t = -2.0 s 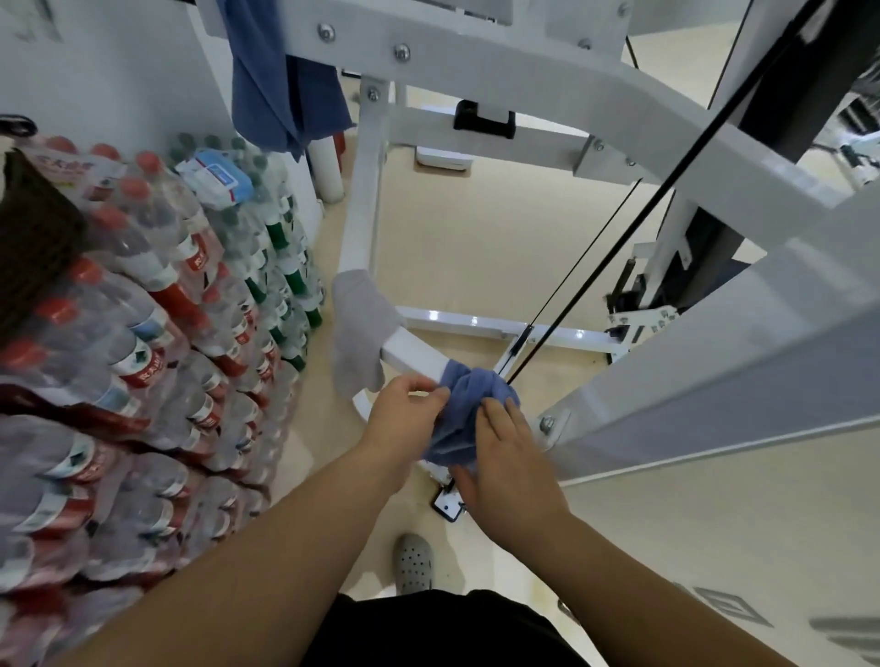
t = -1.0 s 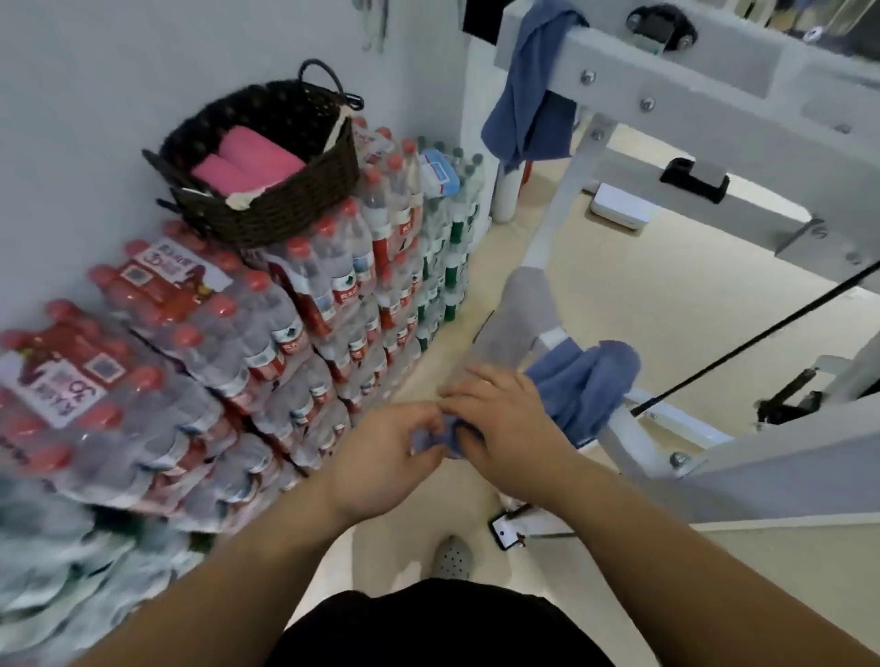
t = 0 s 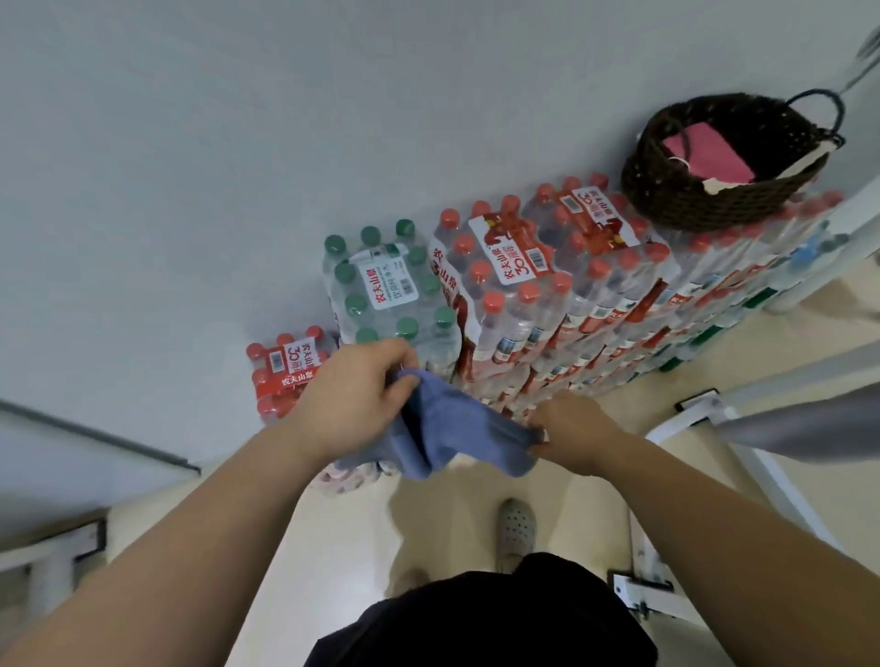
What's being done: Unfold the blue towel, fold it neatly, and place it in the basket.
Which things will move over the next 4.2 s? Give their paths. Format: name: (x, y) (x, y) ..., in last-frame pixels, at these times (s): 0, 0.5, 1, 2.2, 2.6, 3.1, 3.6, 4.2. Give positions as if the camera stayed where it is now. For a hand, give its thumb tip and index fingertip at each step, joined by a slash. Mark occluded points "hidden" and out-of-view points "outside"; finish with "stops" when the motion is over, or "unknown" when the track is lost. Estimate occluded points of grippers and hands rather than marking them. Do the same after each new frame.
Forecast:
blue towel: (447, 424) (492, 362) (551, 295) (521, 249) (516, 249) (535, 244) (499, 242) (484, 223)
left hand: (410, 377)/(410, 379) (408, 334)/(404, 337) (452, 294)/(446, 315) (518, 243)/(476, 215) (468, 242)/(437, 219) (387, 305)/(379, 314) (346, 285)/(330, 282) (359, 282)/(360, 274)
right hand: (531, 443)/(555, 449) (587, 328)/(577, 331) (632, 238)/(628, 241) (552, 224)/(565, 196) (562, 217)/(573, 187) (461, 289)/(450, 249) (461, 281)/(456, 243) (387, 237)/(374, 212)

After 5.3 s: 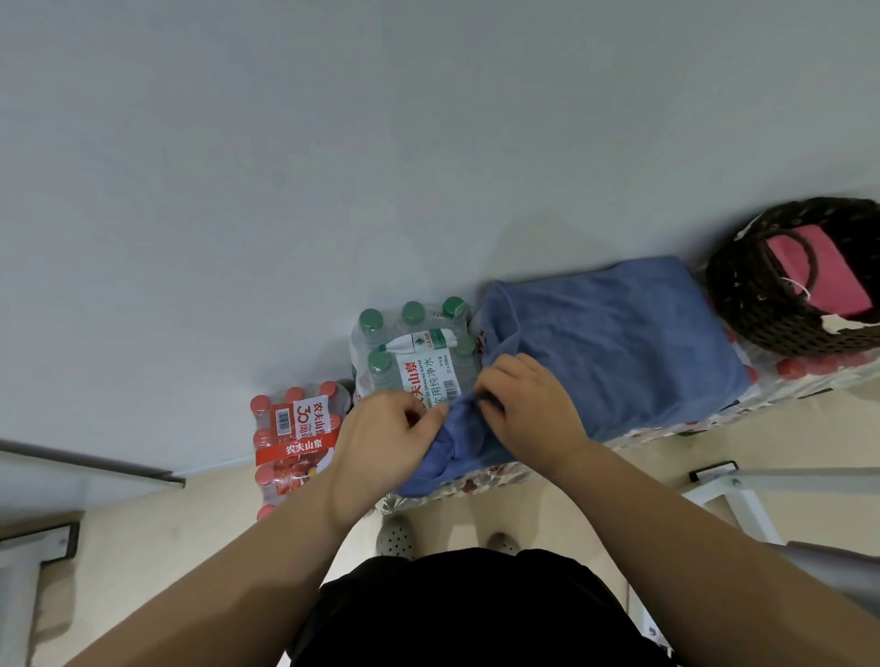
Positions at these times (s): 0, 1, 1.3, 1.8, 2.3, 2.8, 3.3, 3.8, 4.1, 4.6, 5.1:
blue towel: (584, 358) (576, 361) (540, 360) (552, 362) (549, 357) (558, 336) (515, 393) (489, 417) (447, 426) (489, 425) (584, 351)
left hand: (444, 403)/(423, 431) (406, 353)/(405, 363) (328, 308)/(332, 309) (432, 428)/(432, 427) (372, 395)/(365, 399) (369, 384)/(364, 389) (374, 465)/(370, 456) (337, 513)/(346, 508) (289, 551)/(294, 548) (373, 505)/(373, 515) (645, 437)/(642, 436)
right hand: (482, 395)/(489, 400) (465, 370)/(469, 367) (411, 389)/(417, 342) (423, 354)/(431, 355) (422, 333)/(411, 329) (414, 300)/(403, 282) (377, 303)/(361, 283) (352, 348)/(330, 337) (291, 354)/(292, 345) (364, 301)/(351, 299) (562, 248)/(558, 235)

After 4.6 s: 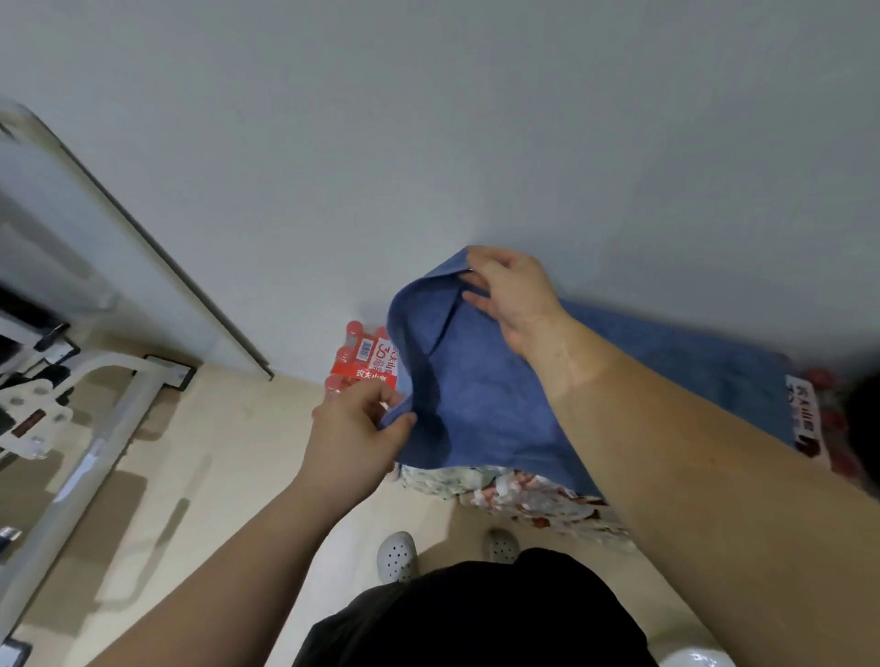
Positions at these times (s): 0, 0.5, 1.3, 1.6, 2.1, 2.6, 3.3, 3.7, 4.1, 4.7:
blue towel: (529, 406) (654, 387) (688, 407) (708, 411) (690, 418) (696, 432) (678, 448) (700, 478) (699, 481) (693, 525)
left hand: (403, 417)/(400, 420) (683, 496)/(680, 491) (737, 512)/(740, 505) (801, 539)/(804, 532) (687, 429)/(651, 379) (679, 498)/(641, 431) (648, 404)/(628, 359) (641, 449)/(627, 431) (621, 449)/(617, 437) (598, 482)/(588, 489)
right hand: (470, 257)/(461, 253) (676, 286)/(677, 271) (718, 343)/(709, 340) (789, 338)/(778, 337) (714, 412)/(731, 366) (732, 472)/(756, 418) (743, 434)/(752, 392) (796, 459)/(794, 446) (776, 448)/(788, 450) (804, 501)/(815, 500)

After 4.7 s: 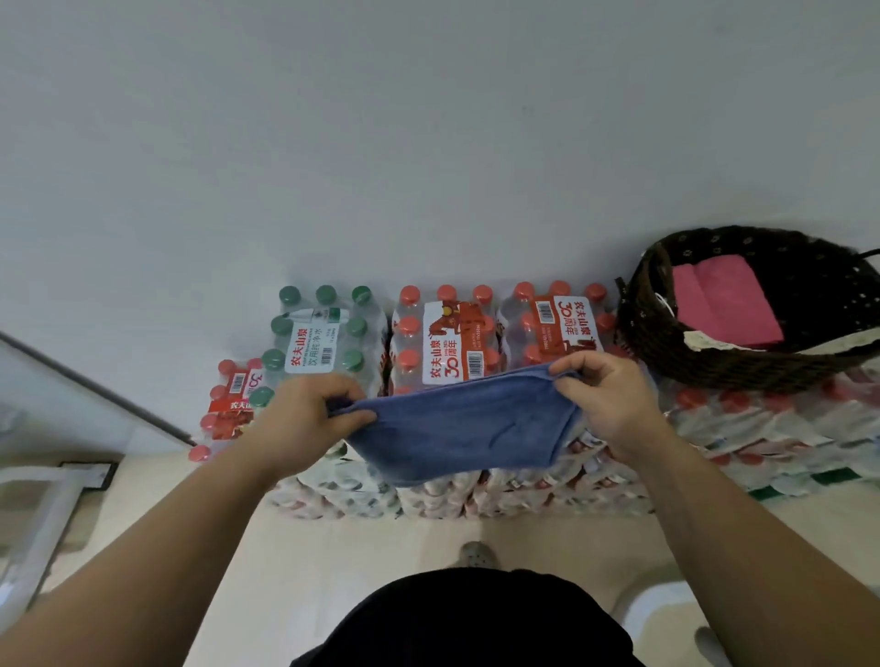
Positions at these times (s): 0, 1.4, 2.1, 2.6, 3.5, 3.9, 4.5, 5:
blue towel: (461, 426) (289, 501) (353, 424) (374, 375) (366, 335) (373, 349) (370, 354) (381, 352)
left hand: (371, 412)/(360, 419) (161, 447)/(158, 434) (238, 374)/(247, 373) (284, 309)/(290, 306) (271, 294)/(276, 290) (268, 394)/(273, 380) (335, 332)/(327, 301) (357, 350)/(335, 304)
right hand: (558, 383)/(551, 376) (482, 466)/(456, 469) (481, 381)/(462, 378) (471, 324)/(460, 315) (473, 273)/(466, 290) (462, 368)/(459, 371) (389, 321)/(408, 297) (406, 342)/(440, 304)

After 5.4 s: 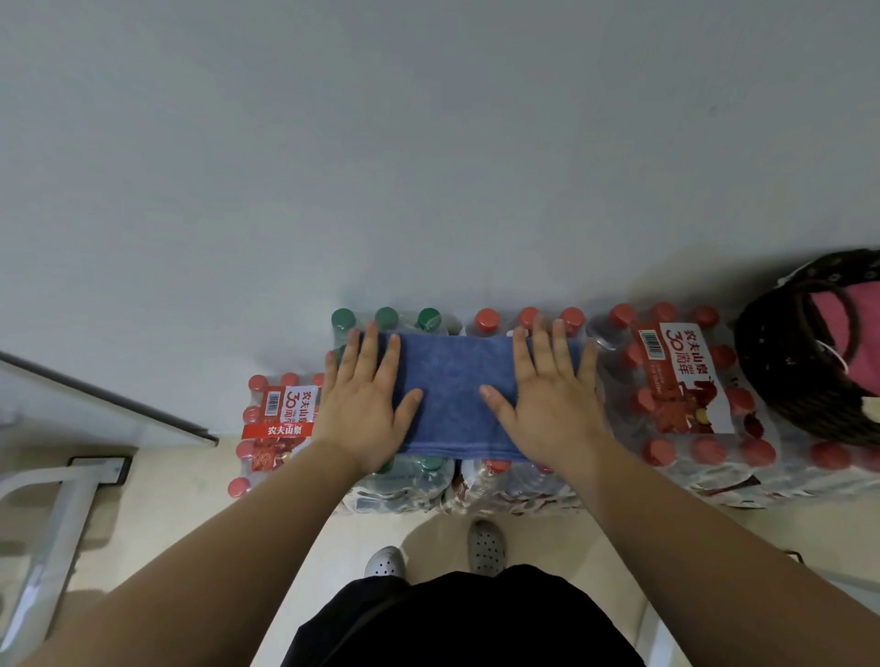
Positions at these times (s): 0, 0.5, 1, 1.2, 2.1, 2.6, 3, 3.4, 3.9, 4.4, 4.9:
blue towel: (458, 393) (454, 393) (464, 393) (508, 392) (556, 394) (557, 391) (543, 389) (533, 386) (522, 389) (516, 356) (561, 365)
left hand: (419, 384)/(393, 331) (390, 405)/(369, 356) (400, 412)/(398, 328) (476, 407)/(474, 310) (548, 400)/(524, 346) (591, 423)/(562, 352) (553, 416)/(519, 348) (536, 400)/(506, 338) (510, 379)/(484, 362) (502, 330)/(489, 322) (563, 373)/(559, 372)
right hand: (484, 380)/(522, 325) (426, 404)/(458, 344) (479, 393)/(505, 335) (532, 389)/(550, 346) (593, 373)/(567, 384) (599, 386)/(589, 400) (557, 394)/(563, 338) (540, 389)/(556, 328) (521, 386)/(540, 332) (536, 449)/(516, 386) (548, 443)/(543, 411)

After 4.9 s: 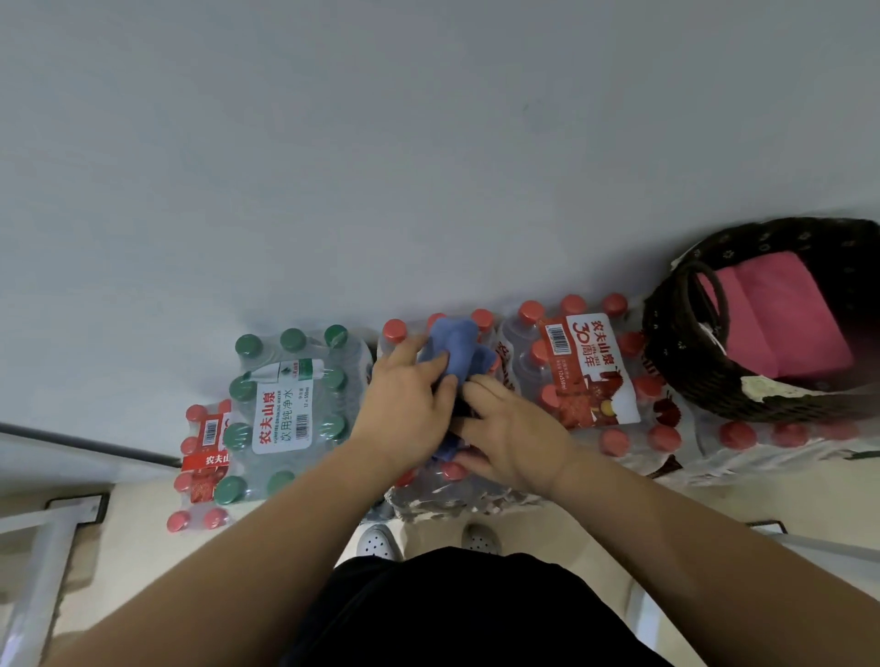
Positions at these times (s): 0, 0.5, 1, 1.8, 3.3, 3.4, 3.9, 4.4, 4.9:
blue towel: (454, 371) (467, 379) (466, 382) (446, 390) (869, 303) (859, 310) (835, 317) (840, 313) (833, 322)
left hand: (447, 381)/(453, 379) (456, 387)/(446, 392) (467, 385)/(459, 337) (456, 402)/(464, 353) (816, 354)/(788, 277) (801, 359)/(781, 282) (796, 361)/(776, 288) (825, 386)/(780, 288) (828, 371)/(778, 290)
right hand: (448, 452)/(444, 420) (483, 472)/(460, 421) (468, 401)/(471, 341) (445, 415)/(475, 350) outside/(869, 240) (874, 289)/(856, 251) (856, 293)/(836, 262) (846, 327)/(806, 286) (847, 359)/(813, 274)

